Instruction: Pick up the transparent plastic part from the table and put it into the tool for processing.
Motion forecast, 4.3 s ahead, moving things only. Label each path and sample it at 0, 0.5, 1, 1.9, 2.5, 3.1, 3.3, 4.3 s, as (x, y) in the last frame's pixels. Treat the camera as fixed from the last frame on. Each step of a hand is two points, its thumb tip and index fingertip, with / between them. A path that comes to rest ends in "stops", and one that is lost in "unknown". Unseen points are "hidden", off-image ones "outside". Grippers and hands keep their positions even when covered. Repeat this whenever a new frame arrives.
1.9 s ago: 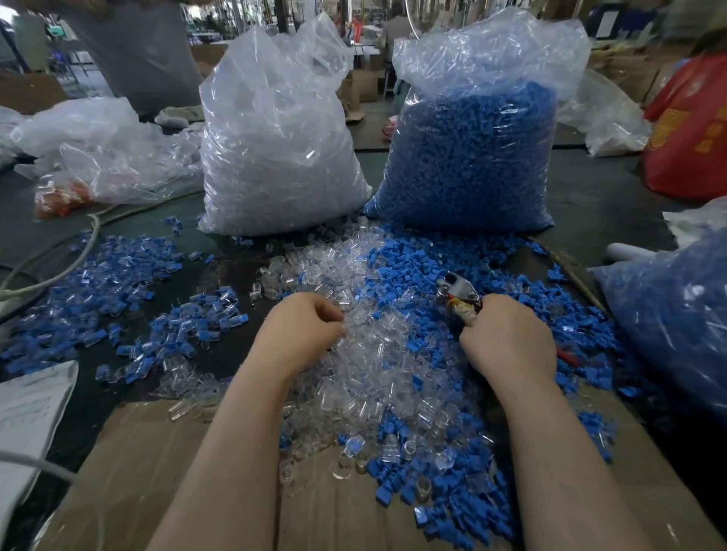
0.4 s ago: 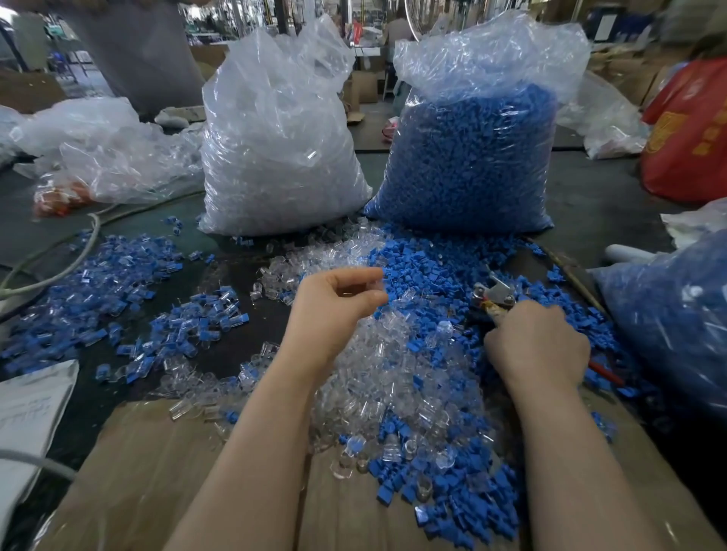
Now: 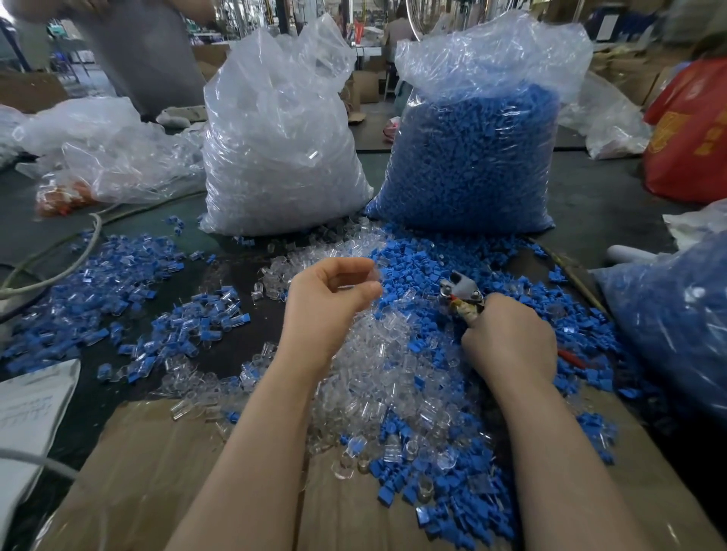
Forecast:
metal pliers with taped handle: (466, 302) (462, 264) (446, 263) (441, 263) (432, 267) (432, 275) (421, 290) (420, 299)
small transparent plastic part: (376, 277) (386, 278) (392, 275) (399, 269) (395, 273) (374, 262) (375, 259) (386, 271)
left hand: (380, 288)/(374, 265) (395, 292)/(383, 266) (402, 291)/(383, 267) (404, 284)/(397, 257) (400, 285)/(397, 269) (384, 276)/(370, 255) (384, 275)/(370, 255) (383, 283)/(376, 254)
right hand: (482, 325)/(488, 328) (440, 275)/(443, 272) (411, 270)/(416, 268) (408, 268)/(417, 277) (400, 275)/(408, 277) (411, 286)/(413, 288) (405, 301)/(407, 299) (420, 313)/(414, 310)

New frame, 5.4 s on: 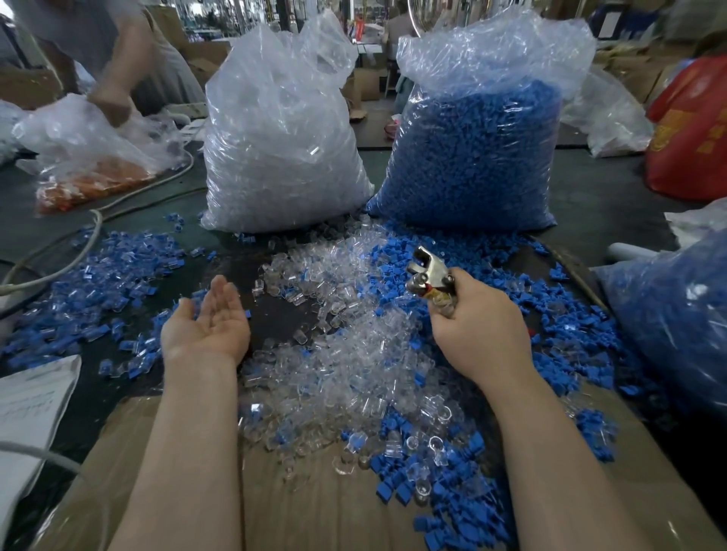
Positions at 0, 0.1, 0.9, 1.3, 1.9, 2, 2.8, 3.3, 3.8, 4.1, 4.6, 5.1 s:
metal pliers with taped handle: (436, 286) (436, 286) (418, 290) (497, 293) (445, 288) (448, 276) (433, 259) (435, 255) (441, 249) (438, 246) (420, 257) (423, 253)
small transparent plastic part: hidden hidden hidden hidden (360, 307) (360, 305) (380, 281) (387, 284) (390, 282) (388, 282) (395, 279) (396, 278)
left hand: (193, 294)/(215, 284) (199, 278)/(224, 273) (396, 266)/(394, 271) (360, 301)/(304, 307) (361, 307)/(366, 299) (362, 305)/(366, 292) (386, 292)/(377, 278) (396, 296)/(388, 275) (398, 298)/(398, 261) (396, 300)/(391, 270) (399, 297)/(401, 270) (398, 288)/(396, 274)
right hand: (436, 301)/(442, 304) (435, 302)/(441, 305) (439, 317)/(437, 282) (498, 323)/(538, 320) (445, 309)/(459, 312) (439, 294)/(455, 298) (417, 283)/(435, 296) (421, 286)/(413, 279) (416, 278)/(416, 275) (409, 279)/(420, 270) (401, 286)/(412, 278) (403, 280)/(416, 277)

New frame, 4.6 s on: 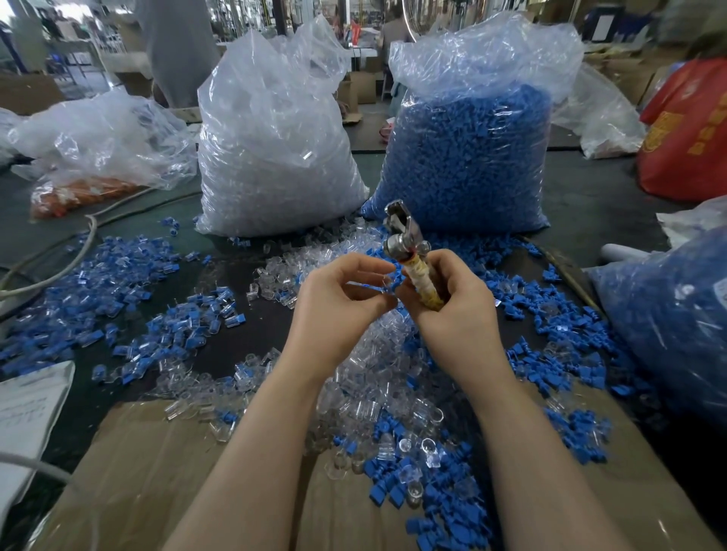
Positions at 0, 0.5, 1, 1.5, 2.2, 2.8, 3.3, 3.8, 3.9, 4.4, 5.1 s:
metal pliers with taped handle: (413, 260) (416, 256) (425, 250) (425, 252) (403, 292) (403, 292) (462, 274) (458, 305) (458, 303) (453, 280) (437, 254)
small transparent plastic part: (390, 283) (390, 281) (377, 271) (374, 266) (362, 261) (367, 259) (201, 298) hidden hidden hidden hidden
small transparent plastic part: hidden hidden hidden hidden hidden hidden hidden hidden hidden (346, 319) (380, 272)
left hand: (394, 300)/(395, 274) (392, 291)/(390, 277) (384, 282)/(375, 269) (384, 279)/(371, 261) (365, 276)/(354, 252) (373, 272)/(363, 250) (197, 291)/(206, 289) (272, 260)/(280, 262) (323, 283)/(322, 279) (353, 318)/(344, 333) (388, 287)/(376, 261)
right hand: (395, 289)/(406, 282) (397, 283)/(410, 281) (403, 272)/(411, 280) (405, 275)/(414, 288) (398, 318)/(412, 312) (417, 323)/(410, 308) (473, 299)/(473, 278) (475, 330)/(482, 331) (475, 331)/(481, 328) (458, 301)/(468, 307) (413, 277)/(422, 289)

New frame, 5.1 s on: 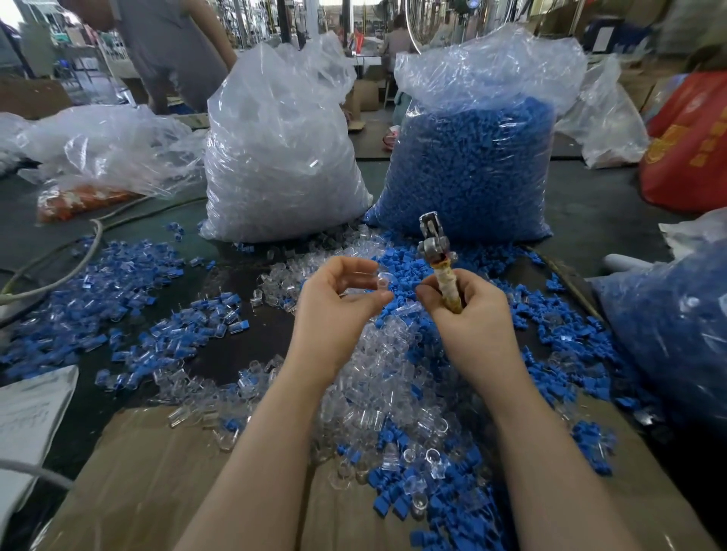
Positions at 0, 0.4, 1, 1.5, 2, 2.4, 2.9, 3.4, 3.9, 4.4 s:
metal pliers with taped handle: (441, 264) (424, 271) (420, 272) (425, 267) (425, 267) (438, 267) (412, 300) (414, 300) (411, 299) (468, 286)
small transparent plastic part: (384, 281) (388, 291) (391, 295) (392, 287) (393, 285) (377, 271) (374, 271) (378, 269) (376, 265) (201, 300)
left hand: (391, 296)/(380, 270) (397, 304)/(391, 269) (407, 300)/(392, 288) (398, 299)/(391, 280) (397, 295)/(393, 277) (386, 283)/(374, 264) (381, 283)/(369, 262) (385, 282)/(373, 261) (375, 280)/(369, 260) (200, 299)/(207, 293)
right hand: (416, 286)/(425, 298) (405, 295)/(415, 306) (404, 299)/(417, 312) (404, 288)/(409, 300) (403, 288)/(409, 302) (417, 293)/(421, 301) (400, 325)/(416, 323) (416, 327)/(416, 321) (421, 326)/(424, 323) (472, 303)/(473, 301)

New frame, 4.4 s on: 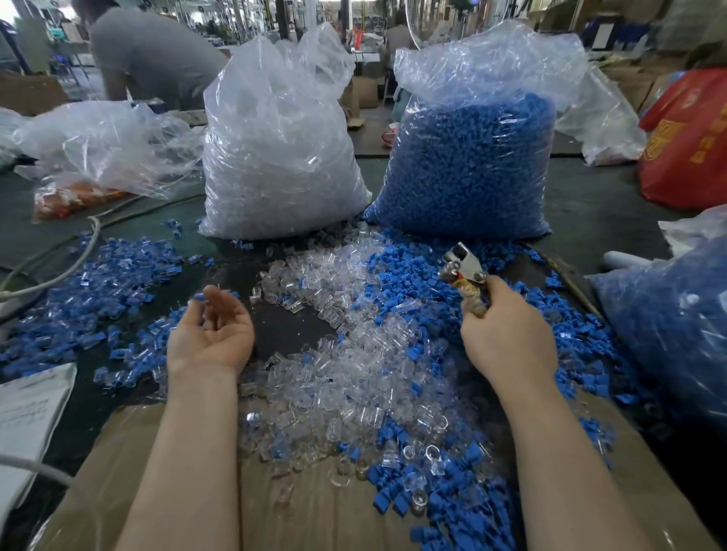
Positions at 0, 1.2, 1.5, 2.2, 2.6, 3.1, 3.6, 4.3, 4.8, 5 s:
metal pliers with taped handle: (468, 283) (452, 313) (450, 312) (453, 262) (438, 260) (434, 261) (432, 265) (437, 264) (422, 283) (415, 294)
small transparent plastic part: hidden (355, 325) (372, 322) (379, 285) (385, 282) (394, 282) (397, 279) (383, 271) (377, 265) (371, 261)
left hand: (199, 296)/(206, 290) (350, 326)/(363, 322) (377, 320)/(369, 319) (393, 295)/(377, 279) (403, 296)/(387, 282) (405, 292)/(394, 281) (402, 289)/(398, 277) (389, 280)/(383, 266) (379, 275)/(375, 261) (376, 274)/(370, 255)
right hand: (472, 300)/(472, 298) (465, 337)/(476, 342) (459, 332)/(470, 330) (430, 278)/(433, 286) (406, 278)/(411, 282) (404, 276)/(409, 281) (406, 282)/(411, 287) (414, 281)/(417, 292) (406, 303)/(411, 299) (401, 313)/(405, 308)

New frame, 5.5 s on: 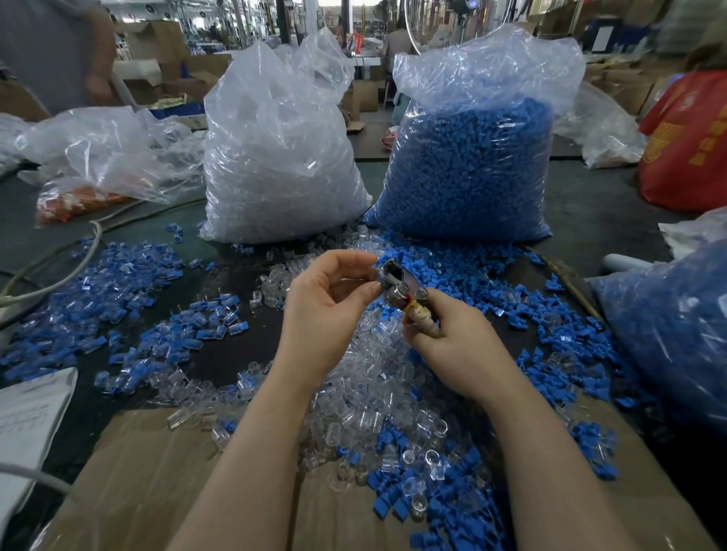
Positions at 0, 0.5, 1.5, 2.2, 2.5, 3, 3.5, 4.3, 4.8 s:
metal pliers with taped handle: (411, 303) (411, 305) (464, 305) (459, 314) (459, 313) (450, 278) (434, 284) (436, 271) (425, 275)
small transparent plastic part: hidden hidden hidden hidden (357, 326) (363, 296) (376, 322) (375, 290) (383, 284)
left hand: (378, 287)/(378, 261) (378, 287)/(380, 264) (180, 321)/(194, 300) (364, 328)/(367, 311) (361, 332)/(363, 318) (355, 296)/(364, 286) (378, 323)/(384, 310) (393, 303)/(390, 279) (393, 303)/(385, 281)
right hand: (403, 323)/(406, 319) (421, 332)/(414, 326) (474, 323)/(483, 328) (467, 341)/(480, 334) (467, 337)/(480, 333) (429, 294)/(437, 298) (417, 299)/(414, 294) (399, 286)/(407, 288) (392, 287)/(400, 284)

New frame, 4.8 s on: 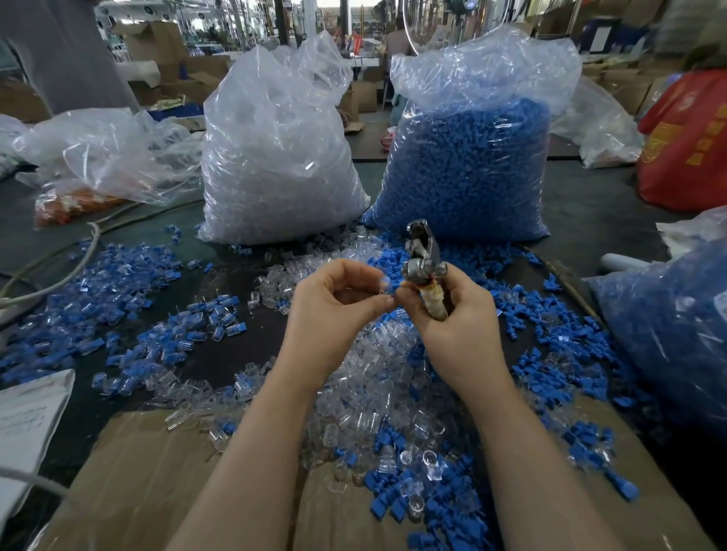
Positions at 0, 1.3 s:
metal pliers with taped handle: (427, 276) (421, 297)
left hand: (395, 304)/(387, 282) (383, 284)/(371, 266)
right hand: (394, 288)/(402, 285) (409, 316)/(406, 309)

